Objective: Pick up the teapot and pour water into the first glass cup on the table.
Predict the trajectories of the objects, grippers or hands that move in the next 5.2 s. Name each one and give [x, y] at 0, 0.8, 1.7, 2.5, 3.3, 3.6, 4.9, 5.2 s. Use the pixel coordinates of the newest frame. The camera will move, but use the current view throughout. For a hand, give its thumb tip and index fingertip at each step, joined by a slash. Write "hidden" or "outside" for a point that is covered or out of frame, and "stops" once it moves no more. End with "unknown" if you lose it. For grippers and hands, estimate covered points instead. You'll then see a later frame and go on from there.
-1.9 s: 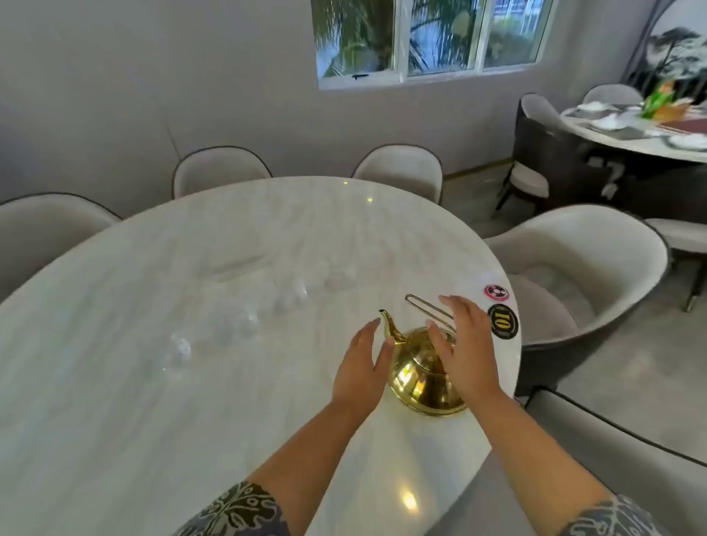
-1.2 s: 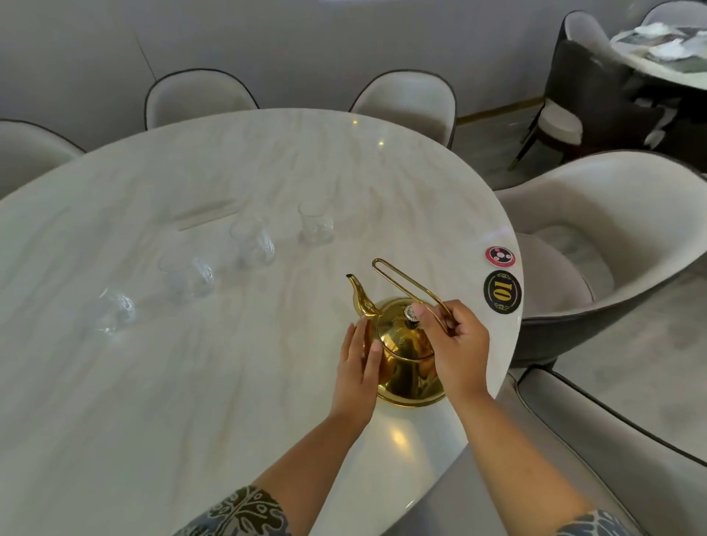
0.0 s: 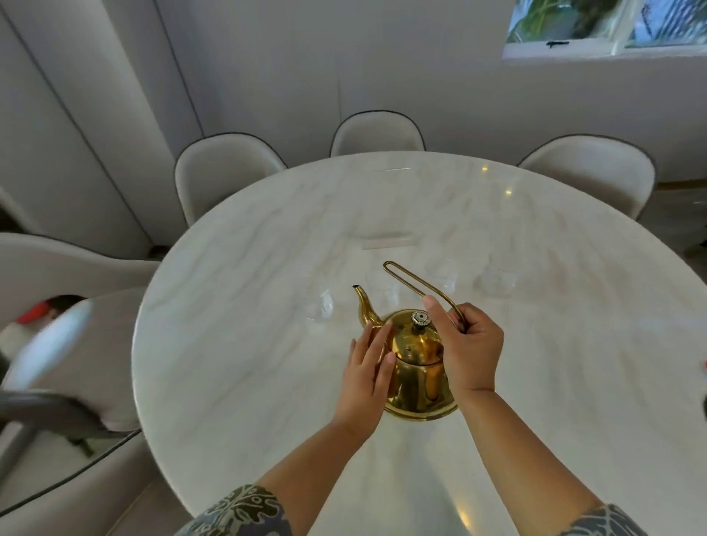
gold metal teapot: [418, 365] [357, 323] [355, 318] [355, 312] [357, 306] stops
left hand: [394, 350]/[394, 319] [341, 315]/[343, 292] [337, 307]/[340, 289] [335, 302]/[341, 285] [334, 293]/[340, 277] stops
right hand: [429, 300]/[447, 338] [347, 256]/[357, 248] [333, 245]/[346, 241] [325, 238]/[339, 235] [316, 233]/[332, 231] [315, 234]/[331, 232] [311, 231]/[329, 228] [310, 231]/[326, 229]

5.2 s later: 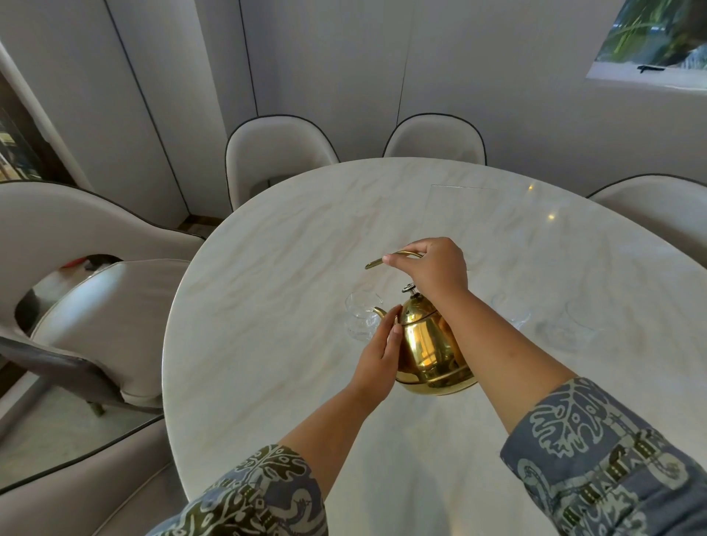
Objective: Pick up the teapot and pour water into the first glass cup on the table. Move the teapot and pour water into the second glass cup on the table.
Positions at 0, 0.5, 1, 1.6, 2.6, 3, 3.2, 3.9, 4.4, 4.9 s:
gold metal teapot: [431, 345] [431, 347] [429, 358] [462, 377] [534, 376] [526, 369] [524, 366] [523, 358] [523, 354] [528, 352]
left hand: [400, 323]/[405, 304] [401, 324]/[406, 305] [406, 340]/[412, 315] [437, 358]/[444, 327] [510, 354]/[515, 326] [502, 345]/[507, 322] [498, 341]/[505, 319] [496, 332]/[501, 311] [497, 328]/[501, 307] [498, 326]/[502, 306]
right hand: [385, 251]/[399, 250] [390, 252]/[406, 249] [417, 271]/[428, 267] [475, 301]/[483, 292] [535, 280]/[540, 278] [517, 271]/[523, 269] [508, 266]/[515, 264] [496, 259]/[505, 261] [493, 255]/[505, 255] [493, 253]/[504, 253]

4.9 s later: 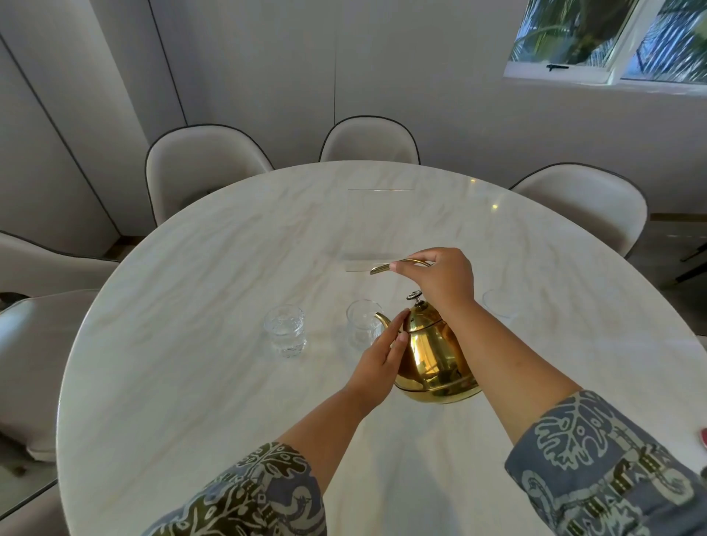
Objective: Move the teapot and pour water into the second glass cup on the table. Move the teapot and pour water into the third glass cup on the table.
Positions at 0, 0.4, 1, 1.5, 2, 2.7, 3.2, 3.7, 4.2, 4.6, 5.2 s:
gold metal teapot: [434, 353] [435, 353] [437, 351] [437, 349] [438, 352] [438, 375] [478, 383] [512, 373] [507, 358] [504, 353] [505, 347]
left hand: [404, 330]/[410, 308] [406, 330]/[410, 308] [407, 329]/[413, 306] [406, 327]/[410, 305] [409, 330]/[413, 308] [419, 356]/[425, 327] [457, 363]/[463, 333] [489, 348]/[494, 323] [484, 332]/[491, 310] [479, 327]/[483, 307] [477, 321]/[481, 302]
right hand: [393, 257]/[408, 256] [390, 258]/[405, 259] [389, 256]/[402, 254] [385, 256]/[401, 252] [393, 257]/[403, 258] [436, 289]/[443, 285] [486, 298]/[492, 293] [512, 274]/[519, 274] [493, 257]/[499, 261] [483, 254]/[492, 258] [475, 249]/[486, 254]

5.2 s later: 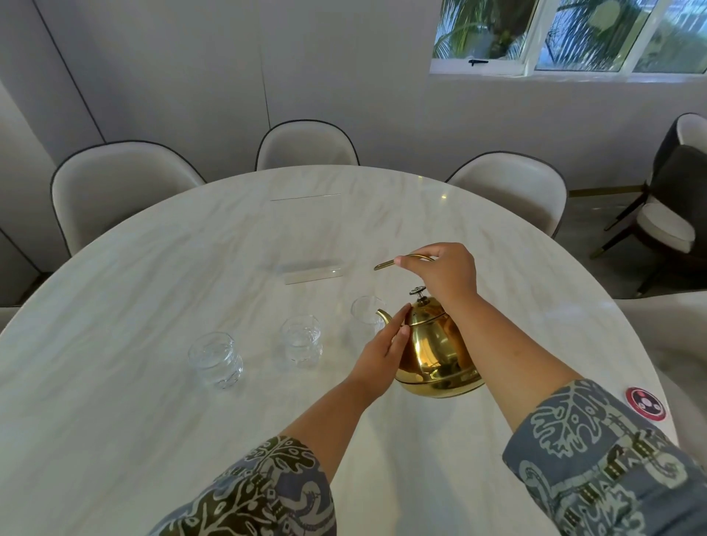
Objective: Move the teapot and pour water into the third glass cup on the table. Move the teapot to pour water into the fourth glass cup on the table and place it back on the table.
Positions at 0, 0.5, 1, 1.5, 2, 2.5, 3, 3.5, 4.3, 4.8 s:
gold metal teapot: [435, 347] [436, 344] [436, 343] [438, 340] [438, 335] [438, 333] [441, 338] [445, 364] [522, 407] [549, 397]
left hand: [406, 324]/[410, 303] [406, 321]/[409, 302] [404, 320]/[408, 299] [405, 317]/[408, 297] [405, 314]/[407, 294] [405, 314]/[407, 293] [409, 317]/[411, 297] [425, 344]/[428, 316] [496, 385]/[500, 349] [525, 372]/[529, 342]
right hand: [395, 251]/[409, 254] [392, 250]/[404, 254] [387, 250]/[402, 251] [386, 248]/[401, 247] [382, 246]/[397, 245] [380, 245]/[396, 242] [388, 247]/[403, 244] [431, 275]/[439, 272] [531, 314]/[532, 304] [556, 298]/[559, 292]

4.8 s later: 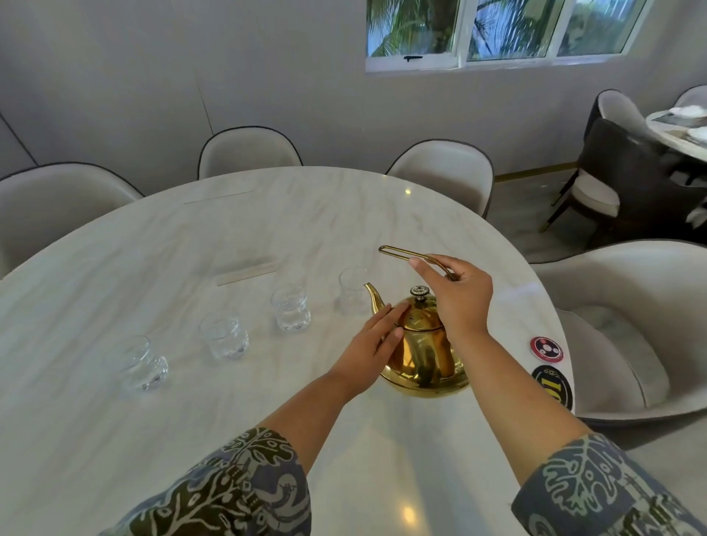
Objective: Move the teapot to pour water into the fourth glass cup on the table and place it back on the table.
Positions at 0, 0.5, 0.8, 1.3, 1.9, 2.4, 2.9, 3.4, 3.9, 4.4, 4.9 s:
gold metal teapot: [423, 345] [408, 309] [401, 305] [397, 298] [400, 294] [402, 292] [403, 290] [404, 287] stops
left hand: [402, 326]/[409, 300] [389, 291]/[397, 270] [379, 285]/[387, 267] [375, 279]/[381, 264] [376, 275]/[382, 259] [376, 274]/[381, 258] stops
right hand: [416, 255]/[426, 251] [391, 225]/[401, 225] [375, 223]/[387, 224] [362, 219]/[377, 221] [356, 218]/[371, 219] [354, 217]/[369, 216] stops

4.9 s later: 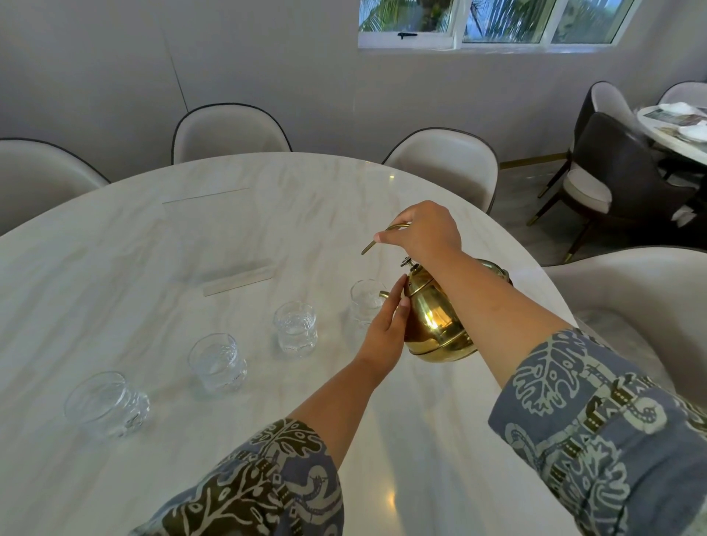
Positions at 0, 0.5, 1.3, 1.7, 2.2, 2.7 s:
gold metal teapot: [441, 314] [442, 316] [452, 362] [491, 438] outside outside
left hand: [406, 296]/[408, 273] [410, 297]/[410, 275] [430, 347]/[435, 313] [465, 419]/[470, 374] [508, 529]/[523, 482] outside/[515, 509]
right hand: [374, 231]/[390, 233] [382, 228]/[395, 225] [456, 281]/[465, 309] [507, 354]/[511, 379] [571, 479]/[568, 501] [566, 521]/outside

